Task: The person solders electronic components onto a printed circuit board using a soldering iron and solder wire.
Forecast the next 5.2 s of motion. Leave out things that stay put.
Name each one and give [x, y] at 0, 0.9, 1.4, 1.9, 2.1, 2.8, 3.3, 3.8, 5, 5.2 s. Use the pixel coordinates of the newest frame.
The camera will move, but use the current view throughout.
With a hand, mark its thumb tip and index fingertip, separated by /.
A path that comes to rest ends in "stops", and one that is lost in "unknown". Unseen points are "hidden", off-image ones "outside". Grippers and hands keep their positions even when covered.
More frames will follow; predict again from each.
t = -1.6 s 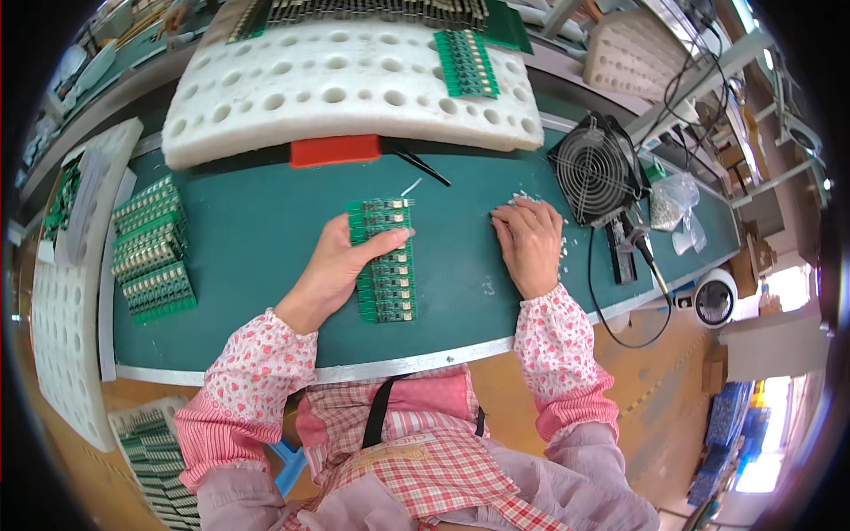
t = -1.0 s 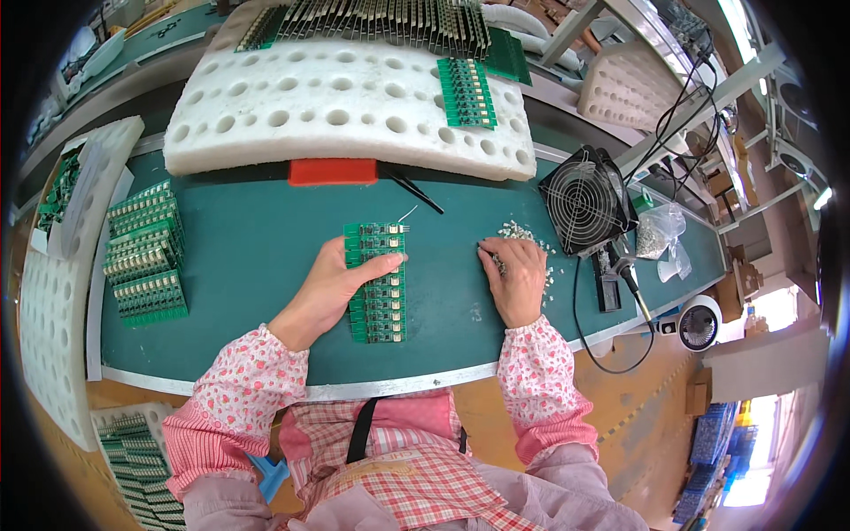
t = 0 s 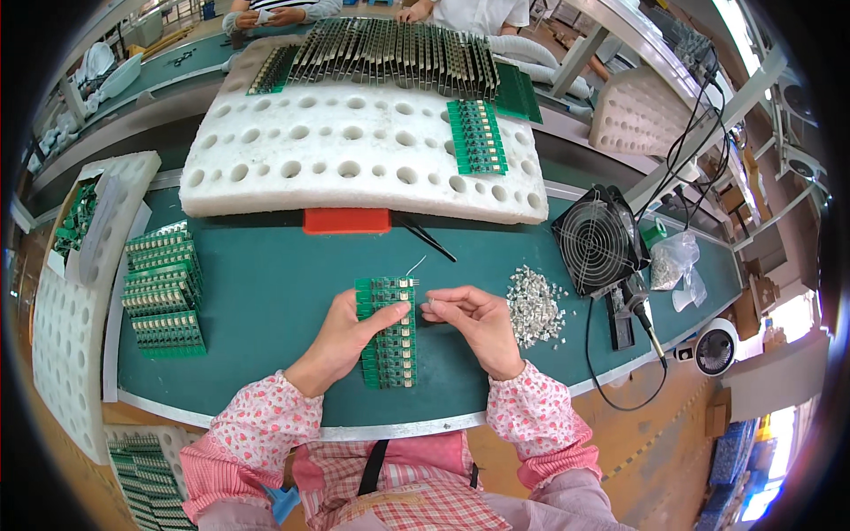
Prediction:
green circuit board panel: [388, 333] [392, 341] [399, 343] [396, 333] [396, 333] [399, 337] [399, 344] [404, 333] [408, 311] [400, 315]
left hand: [405, 307]/[408, 301] [414, 316]/[410, 301] [423, 322]/[415, 303] [410, 307]/[405, 296] [412, 308]/[410, 297] [416, 313]/[414, 303] [419, 321]/[416, 310] [428, 336]/[422, 307] [419, 304]/[417, 284] [416, 311]/[417, 294]
right hand: [436, 309]/[430, 295] [430, 307]/[427, 307] [431, 307]/[435, 303] [516, 279]/[520, 271] [508, 279]/[513, 275] [437, 319]/[434, 315] [436, 321]/[435, 317] [439, 314]/[439, 310] [459, 293]/[457, 292] [450, 308]/[449, 304]

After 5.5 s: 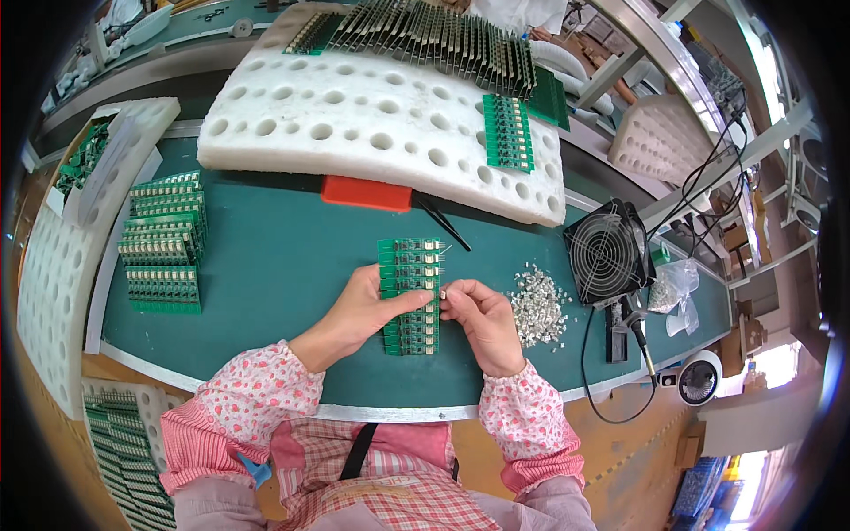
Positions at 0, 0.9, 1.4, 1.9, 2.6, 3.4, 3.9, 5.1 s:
green circuit board panel: [410, 297] [415, 305] [428, 308] [431, 301] [441, 288] [453, 280] stops
left hand: [429, 295]/[432, 280] [435, 306]/[434, 281] [448, 312]/[444, 282] [450, 299]/[435, 288] [464, 287]/[437, 278] [474, 285]/[462, 264] [477, 289]/[468, 260] [484, 289]/[470, 258]
right hand: [454, 293]/[445, 291] [455, 292]/[448, 293] [471, 292]/[464, 295] [479, 283]/[471, 285] [486, 278]/[479, 276] [491, 272]/[493, 261] [491, 273]/[496, 263] [483, 276]/[497, 266]

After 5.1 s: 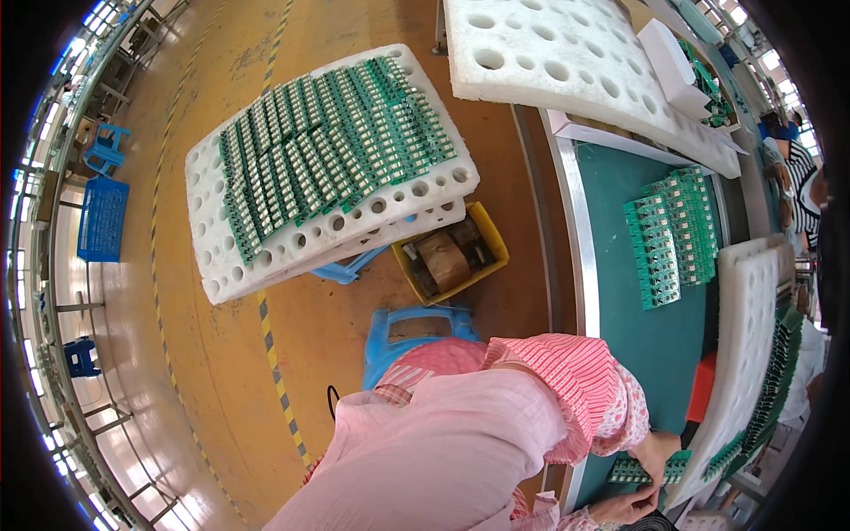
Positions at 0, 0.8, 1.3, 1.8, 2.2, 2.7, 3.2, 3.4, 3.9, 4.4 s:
green circuit board panel: [651, 467] [652, 467] [652, 468] [651, 469] [651, 466] [647, 450] [647, 457] [650, 454] [654, 448] [657, 446]
tiny white component: hidden hidden hidden hidden hidden hidden hidden hidden [652, 480] [654, 452]
left hand: [650, 491]/[662, 471] [651, 489]/[662, 470] [650, 490]/[661, 471] [650, 492]/[661, 471] [649, 488]/[660, 471] [654, 465]/[655, 457] [649, 466]/[657, 455] [651, 465]/[659, 455] [663, 457]/[666, 449] [664, 453]/[668, 444]
right hand: [656, 487]/[653, 486] [657, 486]/[654, 486] [658, 485]/[655, 485] [659, 486]/[655, 485] [656, 488]/[654, 487] [631, 476]/[640, 477] [632, 509]/[637, 509] [634, 497]/[638, 498] [653, 486]/[653, 480] [653, 460]/[652, 455]

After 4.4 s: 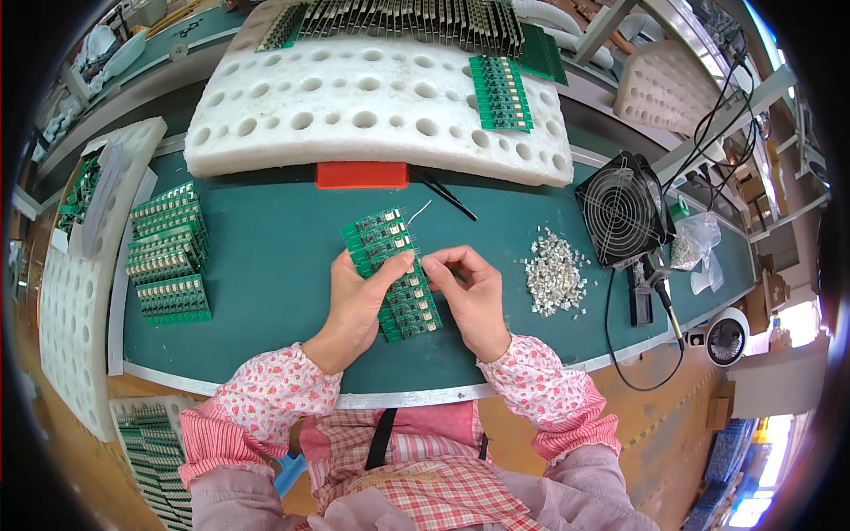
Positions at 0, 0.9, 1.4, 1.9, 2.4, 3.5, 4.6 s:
green circuit board panel: [393, 275] [396, 277] [411, 263] [399, 258] [406, 259] [411, 263] [352, 218]
tiny white component: [421, 262] [423, 264] [438, 258] hidden hidden hidden hidden
left hand: [411, 258]/[404, 246] [416, 260]/[411, 251] [432, 273]/[425, 250] [419, 263]/[413, 244] [427, 269]/[421, 250] [435, 275]/[430, 256] [371, 219]/[367, 205]
right hand: [431, 264]/[428, 261] [427, 270]/[434, 272] [445, 262]/[452, 263] [533, 253]/[541, 239] [528, 263]/[534, 258] [518, 250]/[523, 246] [430, 296]/[430, 283]

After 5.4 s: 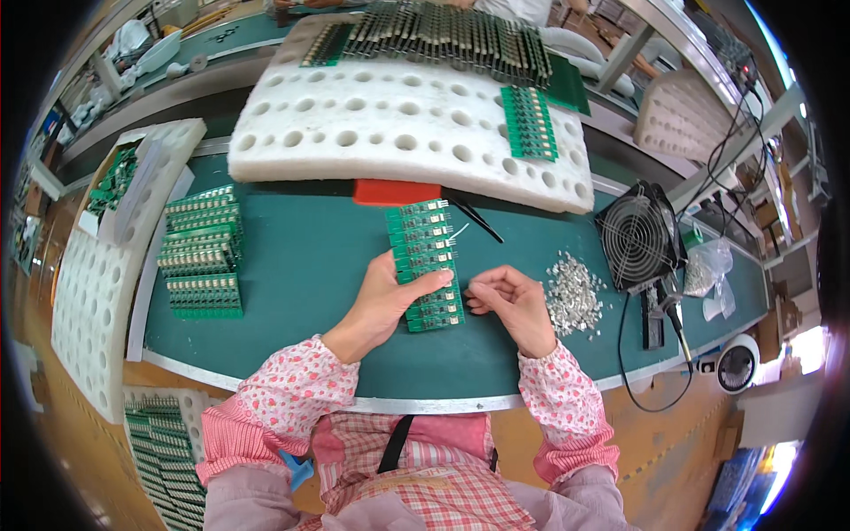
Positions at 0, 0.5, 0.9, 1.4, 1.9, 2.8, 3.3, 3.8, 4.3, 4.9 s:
green circuit board panel: [426, 265] [428, 269] [433, 273] [440, 278] [438, 284] [436, 267] stops
tiny white component: hidden hidden hidden hidden hidden hidden hidden [516, 268] [515, 283] [481, 281]
left hand: [448, 275]/[445, 258] [450, 280]/[445, 263] [456, 288]/[450, 268] [461, 299]/[458, 277] [462, 303]/[460, 281] [444, 286]/[441, 262] [449, 286]/[444, 266] [456, 288]/[451, 267] stops
right hand: [477, 287]/[477, 283] [483, 287]/[471, 278] [475, 296]/[469, 285] [476, 293]/[484, 274] [473, 293]/[482, 279] [534, 294]/[539, 289] [506, 266]/[508, 260] [519, 279]/[521, 262] [526, 291]/[533, 273] [491, 285]/[486, 281]

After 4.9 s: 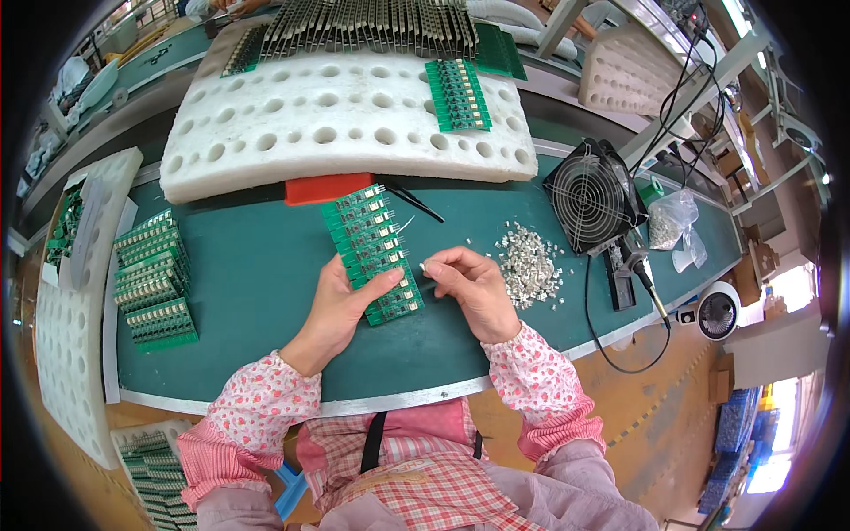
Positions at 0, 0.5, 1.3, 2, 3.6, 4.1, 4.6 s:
green circuit board panel: [375, 255] [374, 257] [373, 263] [356, 252] [379, 250] [386, 254] [390, 257]
tiny white component: [424, 265] [411, 270] [404, 285] hidden hidden hidden hidden
tiny white component: hidden hidden hidden hidden [433, 275] [421, 287] [423, 289]
left hand: [398, 273]/[388, 252] [401, 276]/[391, 253] [403, 287]/[395, 270] [379, 266]/[376, 254] [404, 281]/[395, 254] [411, 290]/[405, 261] [415, 297]/[408, 268]
right hand: [435, 268]/[429, 265] [420, 272]/[417, 270] [410, 289]/[417, 287] [472, 246]/[477, 237] [442, 276]/[430, 268] [433, 287]/[436, 266] [431, 291]/[436, 269]

